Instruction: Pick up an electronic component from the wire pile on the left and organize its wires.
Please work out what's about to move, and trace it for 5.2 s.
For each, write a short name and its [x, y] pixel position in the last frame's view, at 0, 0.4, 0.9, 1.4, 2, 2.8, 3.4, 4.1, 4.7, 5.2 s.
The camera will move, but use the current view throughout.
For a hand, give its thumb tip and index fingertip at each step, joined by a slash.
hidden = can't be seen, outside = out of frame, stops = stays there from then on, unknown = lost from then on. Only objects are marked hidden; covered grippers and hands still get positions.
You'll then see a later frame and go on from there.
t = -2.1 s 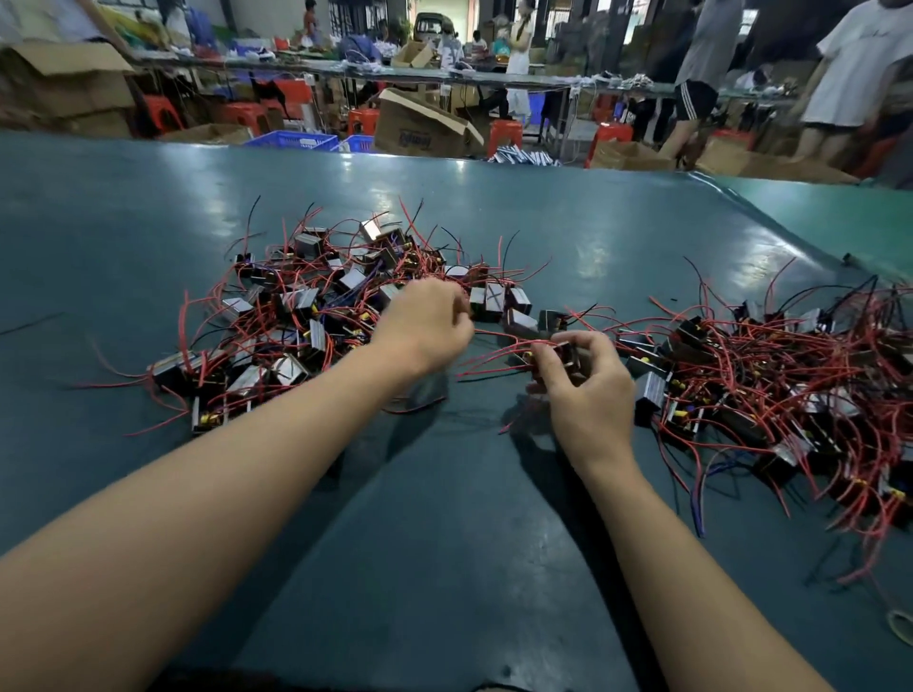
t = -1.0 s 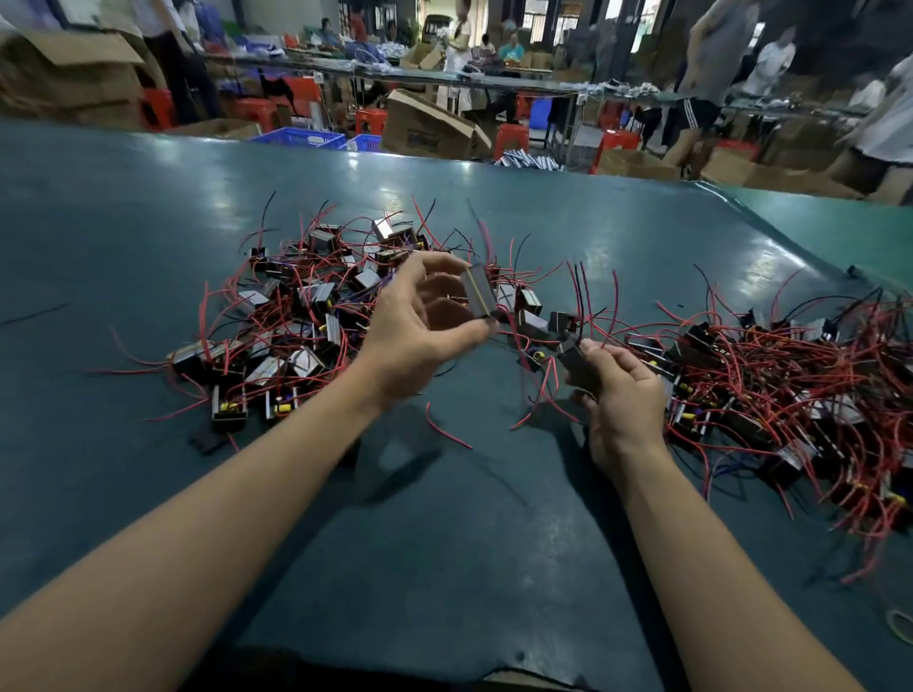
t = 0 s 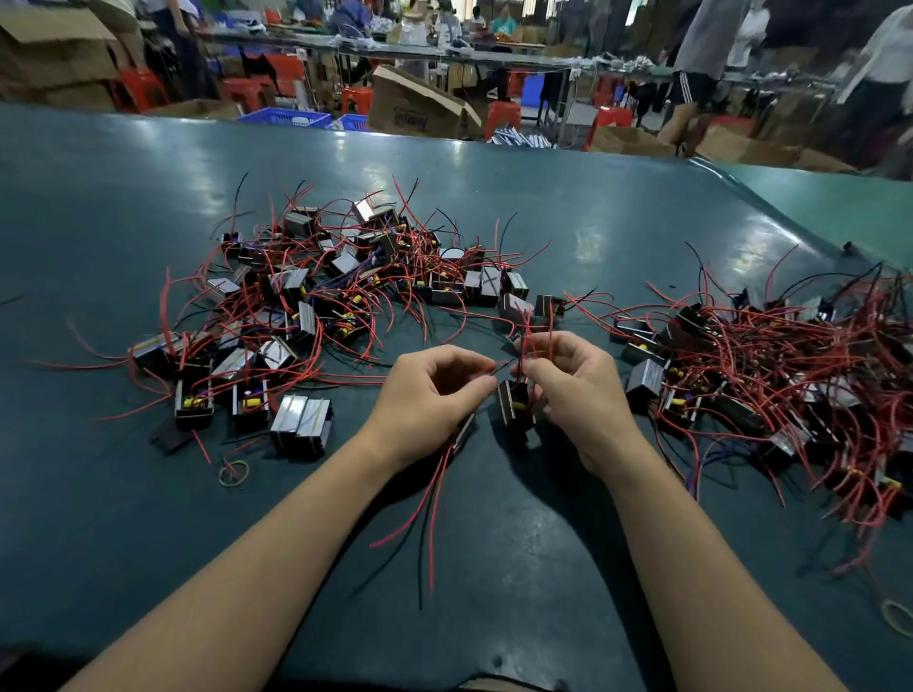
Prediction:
black and silver driver module with red wires: [515, 401] [483, 414] [478, 415] [477, 400] [492, 438] [474, 443] [469, 450] [469, 451] [459, 454] [459, 466]
black and silver driver module with red wires: [462, 431] [452, 411] [449, 428] [449, 414] [463, 426] hidden hidden hidden hidden hidden
left hand: [490, 379]/[493, 370] [463, 343]/[462, 338] [485, 367]/[488, 353] [476, 348]/[483, 343] [502, 364]/[507, 375] [485, 356]/[488, 360] [484, 363]/[488, 349] [492, 362]/[498, 354] [469, 341]/[471, 344] [493, 358]/[496, 356]
right hand: [525, 362]/[516, 350] [494, 368]/[497, 360] [495, 374]/[510, 362] [525, 412]/[513, 424] [519, 340]/[512, 338] [514, 343]/[498, 338] [506, 360]/[509, 334] [508, 341]/[505, 340] [499, 353]/[498, 351] [502, 349]/[500, 348]

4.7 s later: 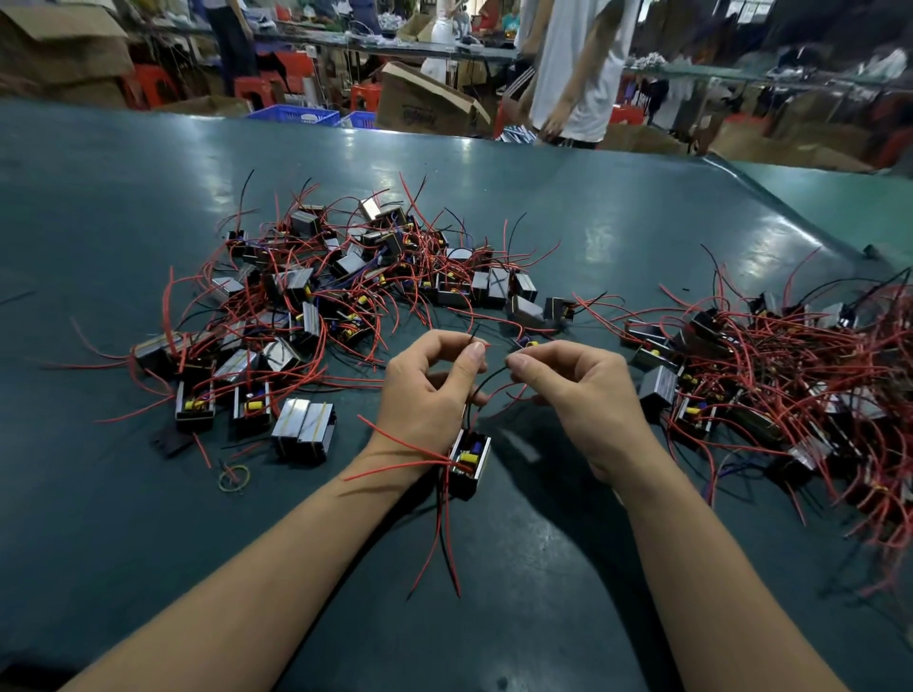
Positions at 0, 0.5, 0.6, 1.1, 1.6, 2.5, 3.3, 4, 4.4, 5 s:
left hand: [478, 346]/[480, 349] [503, 364]/[506, 362] [502, 363]/[505, 363] [497, 360]/[500, 363] [495, 363]/[500, 365] [475, 348]/[481, 340] [500, 367]/[506, 366] [490, 362]/[495, 362] [497, 373]/[505, 371] [481, 365]/[486, 366]

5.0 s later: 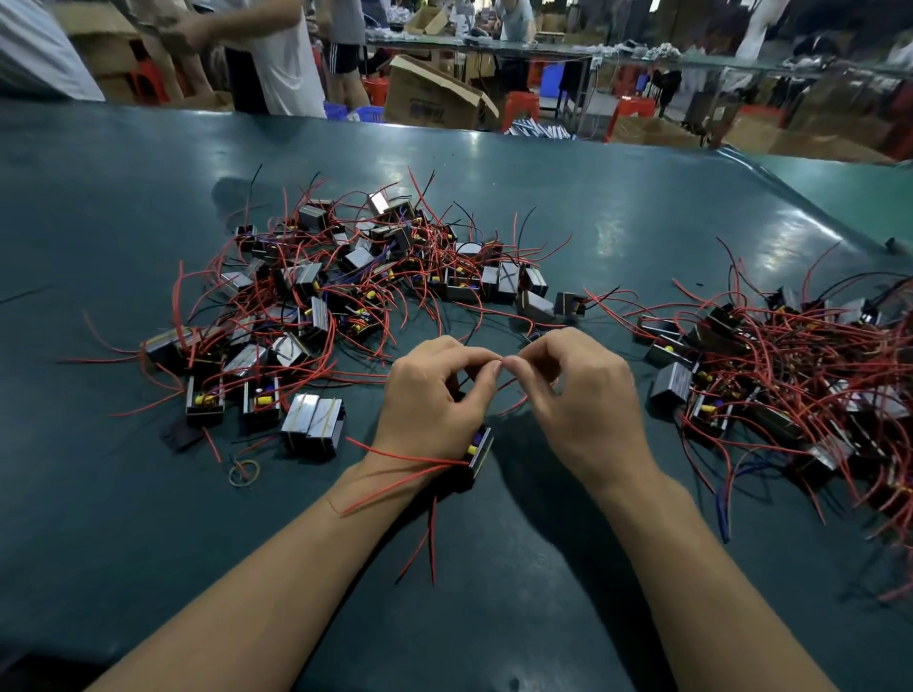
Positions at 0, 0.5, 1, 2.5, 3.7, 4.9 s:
black and silver driver module with red wires: [474, 455] [469, 460] [475, 458] [484, 454] [469, 457] [494, 436]
left hand: [492, 361]/[496, 362] [499, 367]/[506, 369] [498, 362]/[502, 365] [496, 357]/[492, 335] [502, 364]/[506, 353] [479, 349]/[476, 352]
right hand: [508, 358]/[524, 362] [523, 362]/[521, 369] [519, 347]/[529, 378] [524, 354]/[518, 351] [521, 352]/[523, 359] [575, 337]/[570, 348]

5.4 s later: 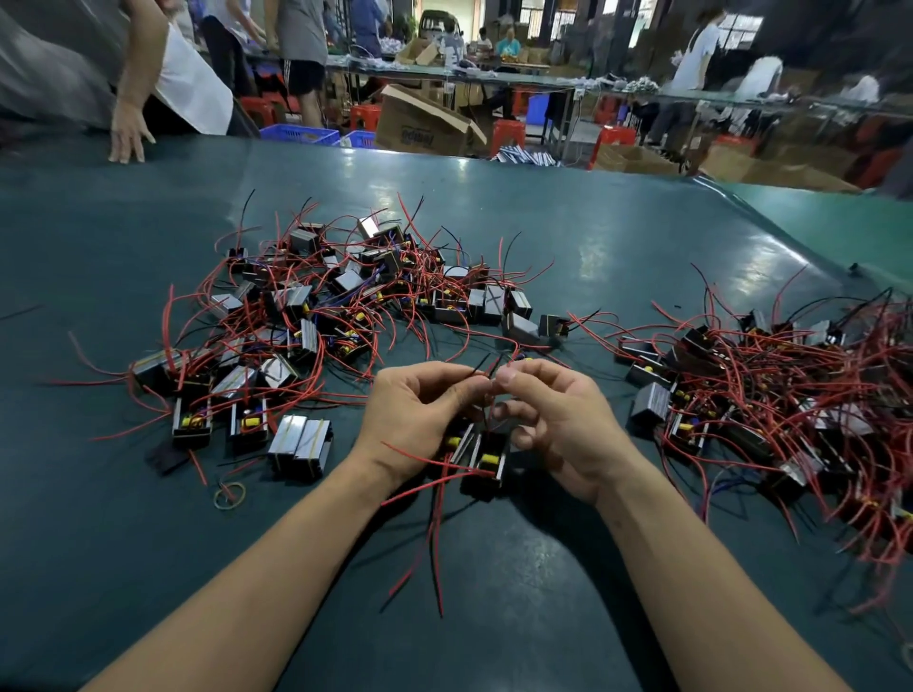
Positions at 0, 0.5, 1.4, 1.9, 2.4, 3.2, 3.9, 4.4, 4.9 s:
black and silver driver module with red wires: [485, 465] [512, 476] [503, 493] [487, 499] [462, 488] [443, 479] [441, 479] stops
black and silver driver module with red wires: [459, 447] [439, 431] [448, 442] hidden hidden hidden hidden hidden hidden
left hand: [488, 387]/[489, 381] [450, 357]/[451, 362] [474, 380]/[482, 374] [476, 387]/[485, 387] [487, 388]/[490, 387] [466, 384]/[465, 387] [474, 379]/[474, 385] [466, 377]/[469, 386] [475, 383]/[477, 390]
right hand: [494, 374]/[498, 375] [514, 381]/[517, 382] [512, 385]/[507, 375] [509, 388]/[511, 387] [505, 381]/[503, 380] [495, 377]/[490, 381] [495, 376]/[500, 378] [492, 378]/[492, 375] [492, 374]/[490, 376]

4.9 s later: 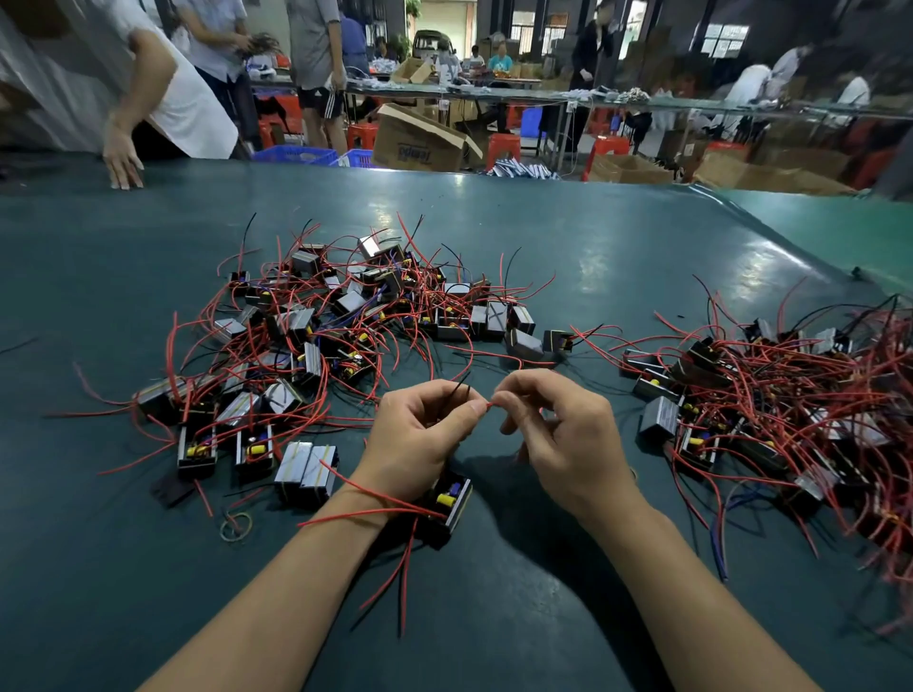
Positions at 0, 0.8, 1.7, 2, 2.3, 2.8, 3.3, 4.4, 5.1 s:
black and silver driver module with red wires: [444, 507] [451, 505] [448, 498] [452, 502] [454, 503] [447, 497] [444, 507] [458, 504] [462, 503]
left hand: [482, 404]/[484, 411] [492, 411]/[496, 413] [480, 401]/[486, 404] [487, 403]/[494, 407] [493, 410]/[495, 409] [480, 397]/[485, 396] [489, 413]/[494, 414] [498, 408]/[508, 423] [501, 407]/[504, 390]
right hand: [499, 395]/[496, 396] [507, 406]/[513, 432] [496, 403]/[492, 418] [502, 401]/[513, 419] [512, 410]/[523, 436] [500, 396]/[503, 410] [498, 404]/[507, 418] [506, 390]/[498, 380] [508, 384]/[511, 378]

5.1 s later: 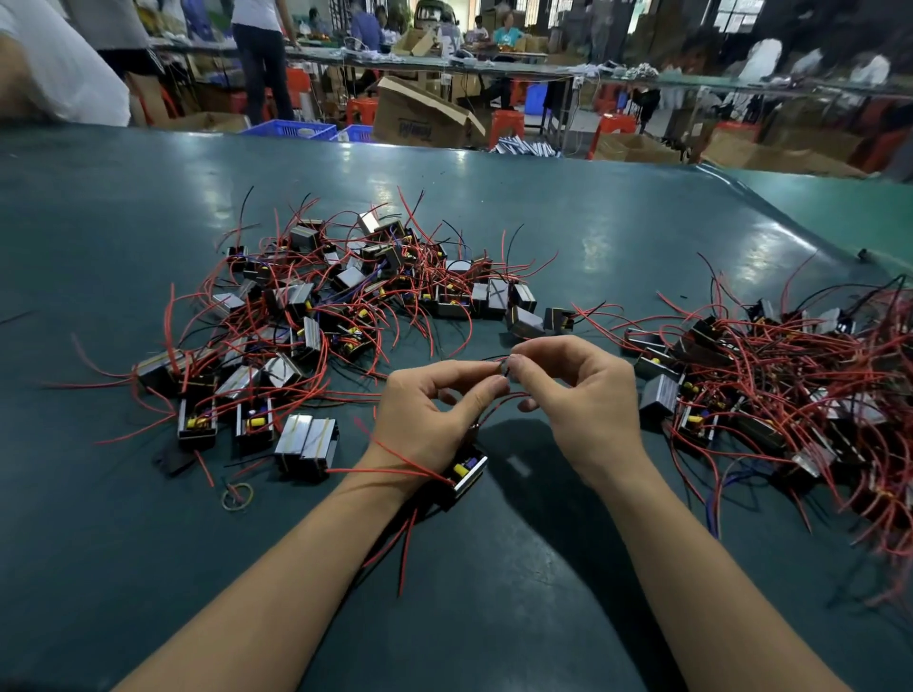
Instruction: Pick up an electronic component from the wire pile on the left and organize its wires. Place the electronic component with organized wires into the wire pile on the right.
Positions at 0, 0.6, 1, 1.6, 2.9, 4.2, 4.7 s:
black and silver driver module with red wires: [461, 475] [455, 469] [451, 472] [450, 486] [478, 450] hidden hidden
small circuit board with yellow part and red wires: [548, 341] [548, 341] [548, 341] [548, 341] [548, 341] [548, 341] [450, 290]
left hand: [502, 382]/[505, 364] [488, 371]/[495, 364] [483, 376]/[495, 378] [492, 390]/[501, 387] [367, 324]/[429, 335] [567, 379]/[552, 347] [461, 355]/[450, 362]
right hand: [509, 358]/[512, 352] [506, 361]/[516, 350] [509, 364]/[513, 354] [509, 369]/[523, 400] [611, 313]/[587, 345] [639, 403]/[628, 388] [606, 375]/[621, 363]

